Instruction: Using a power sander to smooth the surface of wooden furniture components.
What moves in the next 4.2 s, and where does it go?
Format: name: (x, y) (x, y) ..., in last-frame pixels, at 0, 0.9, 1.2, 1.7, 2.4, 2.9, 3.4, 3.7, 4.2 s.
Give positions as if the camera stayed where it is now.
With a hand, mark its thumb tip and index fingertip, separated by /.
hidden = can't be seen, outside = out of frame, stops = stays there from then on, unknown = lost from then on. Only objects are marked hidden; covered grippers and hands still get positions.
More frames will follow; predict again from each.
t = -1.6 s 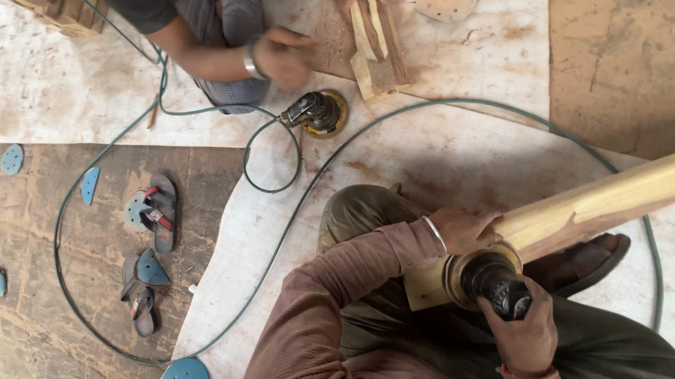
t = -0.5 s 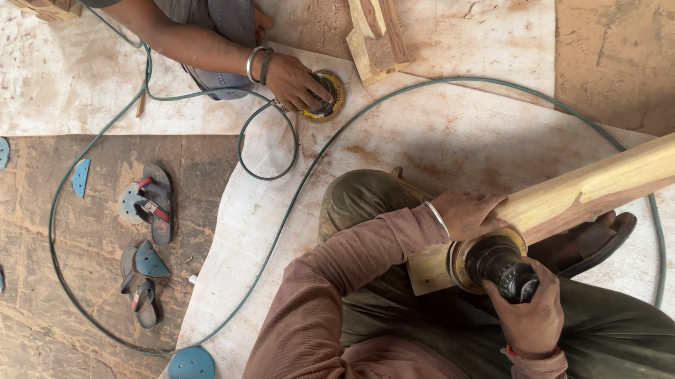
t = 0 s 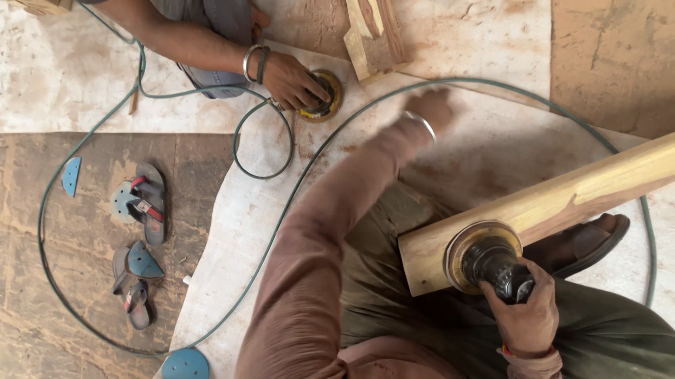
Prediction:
black and yellow orbital sander: (490, 263) (494, 253) (501, 257) (504, 255) (505, 251) (508, 256) (501, 263) (492, 273) (540, 370)
long tapered pale wooden plank: (559, 203) (559, 203) (559, 203) (559, 203) (559, 203) (559, 203) (580, 195) (569, 196) (605, 287)
left hand: (459, 127)/(453, 118) (385, 89)/(378, 55) (380, 69)/(375, 61) (380, 60)/(382, 59) (380, 59)/(383, 48) (451, 134)/(434, 128) (546, 217)/(517, 200) (544, 226)/(513, 189) (528, 295)/(512, 239)
right hand: (483, 283)/(527, 262) (484, 273)/(531, 254) (491, 279)/(534, 255) (492, 274)/(539, 253) (493, 273)/(544, 252) (498, 275)/(543, 252) (489, 280)/(531, 259) (485, 289)/(526, 269) outside

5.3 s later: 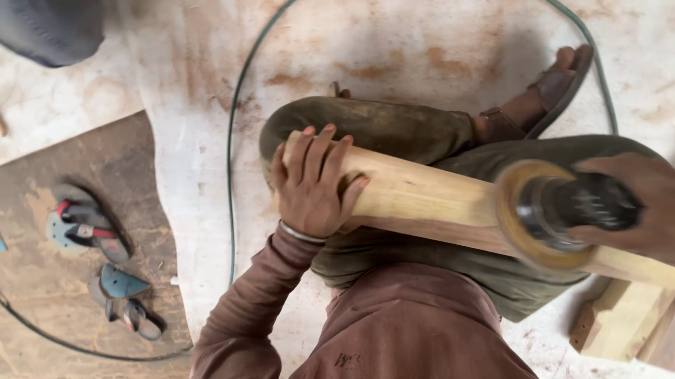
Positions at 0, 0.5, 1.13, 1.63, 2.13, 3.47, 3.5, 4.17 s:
black and yellow orbital sander: (561, 211) (434, 190) (602, 226) (405, 179) (655, 261) (526, 144) (527, 140) (571, 109)
long tapered pale wooden plank: (485, 214) (485, 219) (525, 213) (577, 225) (590, 234) (494, 133) (494, 133) (480, 150)
left hand: (365, 178)/(341, 139) (356, 167)/(347, 137) (358, 163)/(344, 133) (353, 150)/(345, 122) (469, 206)/(446, 155) (392, 178)/(395, 146) (392, 178)/(395, 146) (362, 198)/(327, 169)
right hand: (573, 229)/(587, 161) (441, 228)/(435, 163) (600, 250)/(622, 214) (416, 212)/(396, 149) (639, 290)/outside (504, 176)/(545, 120) (502, 173)/(543, 116) (575, 115)/(621, 62)

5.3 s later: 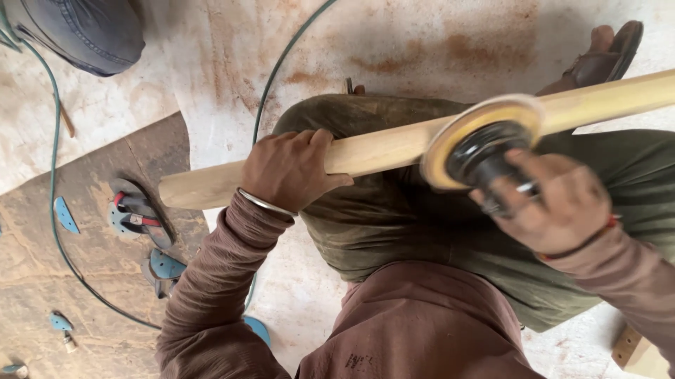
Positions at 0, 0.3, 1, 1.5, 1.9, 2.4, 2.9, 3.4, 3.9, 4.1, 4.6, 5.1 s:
black and yellow orbital sander: (489, 156) (538, 106) (450, 149) (457, 160) (388, 159) (480, 115) (376, 175) (540, 150) (529, 111) (503, 136) (549, 146) (587, 91)
long tapered pale wooden plank: (422, 143) (424, 142) (411, 138) (406, 146) (414, 141) (399, 157) (440, 136) (455, 149) (456, 146) (468, 143) (467, 139) (450, 136)
left hand: (352, 184)/(317, 154) (356, 181)/(321, 157) (353, 173)/(310, 150) (352, 178)/(313, 149) (317, 191)/(285, 155) (323, 196)/(282, 163) (316, 192)/(281, 139) (330, 193)/(296, 149) (411, 181)/(369, 151) (422, 181)/(377, 151) (416, 168)/(375, 135) (413, 169)/(379, 130)
right hand: (481, 190)/(499, 175) (540, 121)/(589, 58) (468, 191)/(450, 180) (468, 201)/(442, 199) (426, 193)/(379, 162) (489, 131)/(485, 58) (390, 219)/(360, 213) (550, 190)/(545, 171) (531, 134)/(537, 58) (505, 159)/(511, 91) (535, 188)/(533, 186) (581, 99)/(612, 29)

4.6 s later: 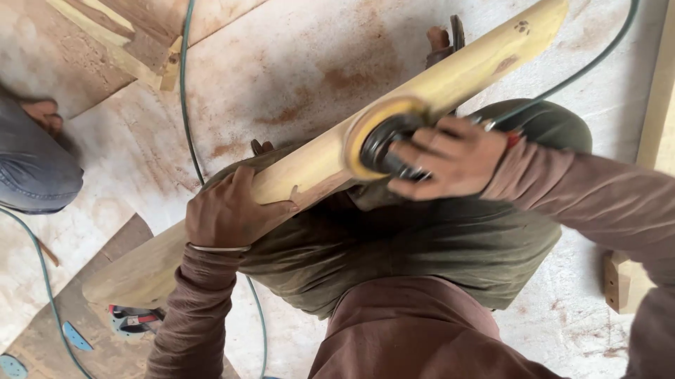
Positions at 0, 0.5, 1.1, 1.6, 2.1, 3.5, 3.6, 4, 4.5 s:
black and yellow orbital sander: (391, 142) (411, 79) (449, 66) (463, 41) (318, 147) (334, 136) (321, 149) (387, 106) (509, 28)
long tapered pale wooden plank: (332, 160) (320, 162) (312, 155) (314, 163) (304, 154) (301, 165) (300, 163) (310, 158) (302, 170)
left hand: (297, 203)/(248, 191) (299, 204)/(253, 185) (287, 200)/(240, 174) (296, 200)/(247, 182) (295, 197)/(241, 183) (294, 199)/(243, 177) (293, 199)/(242, 172) (292, 202)/(244, 168) (297, 203)/(246, 175)
right hand: (404, 179)/(387, 183) (410, 88)/(400, 25) (457, 91)/(471, 30) (457, 56)/(484, 18) (331, 179)/(309, 164) (350, 184)/(330, 132) (330, 188)/(311, 160) (400, 140)/(391, 113) (469, 47)/(503, 15)

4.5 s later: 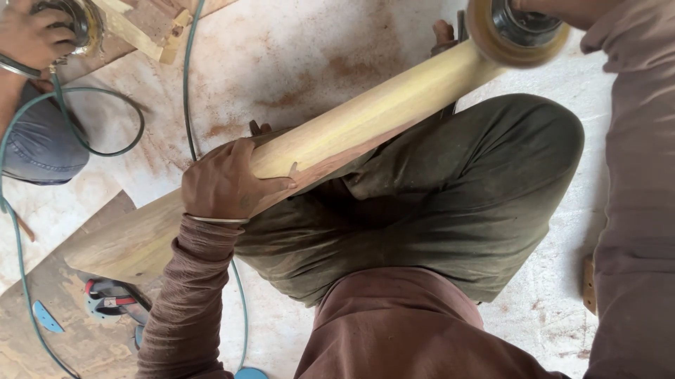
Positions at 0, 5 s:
black and yellow orbital sander: (521, 21) (429, 18)
right hand: (481, 38)/(516, 7) (427, 54)/(425, 7)

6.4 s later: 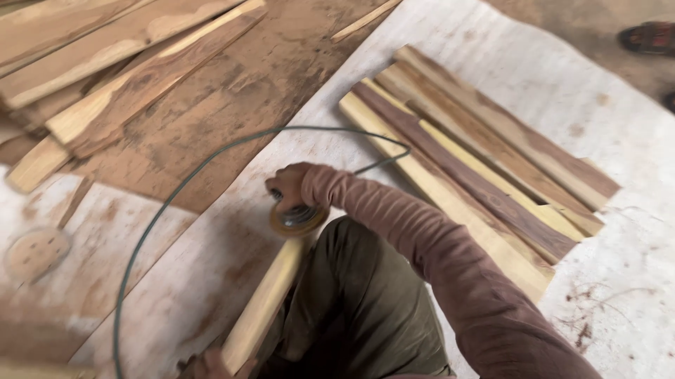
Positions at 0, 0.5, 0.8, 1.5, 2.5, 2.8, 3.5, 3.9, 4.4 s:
black and yellow orbital sander: (295, 212) (291, 197) (303, 192) (313, 189) (307, 199) (299, 201) (243, 294) (287, 203) (296, 192)
long tapered pale wooden plank: (248, 332) (192, 374) outside (212, 377) outside outside outside outside outside
left hand: (250, 366)/(213, 352) (223, 357)/(186, 345) (231, 367)/(185, 359) (243, 375)/(206, 371) outside/(184, 376) (236, 376)/(193, 377) (242, 376)/outside (241, 375)/outside (238, 369)/(206, 374)
right hand: (279, 211)/(272, 191) (300, 207)/(295, 177) (307, 199)/(306, 167) (298, 191)/(296, 168) (311, 203)/(311, 176) (287, 198)/(284, 174) (229, 298)/(213, 270) (273, 203)/(271, 173) (279, 191)/(281, 162)

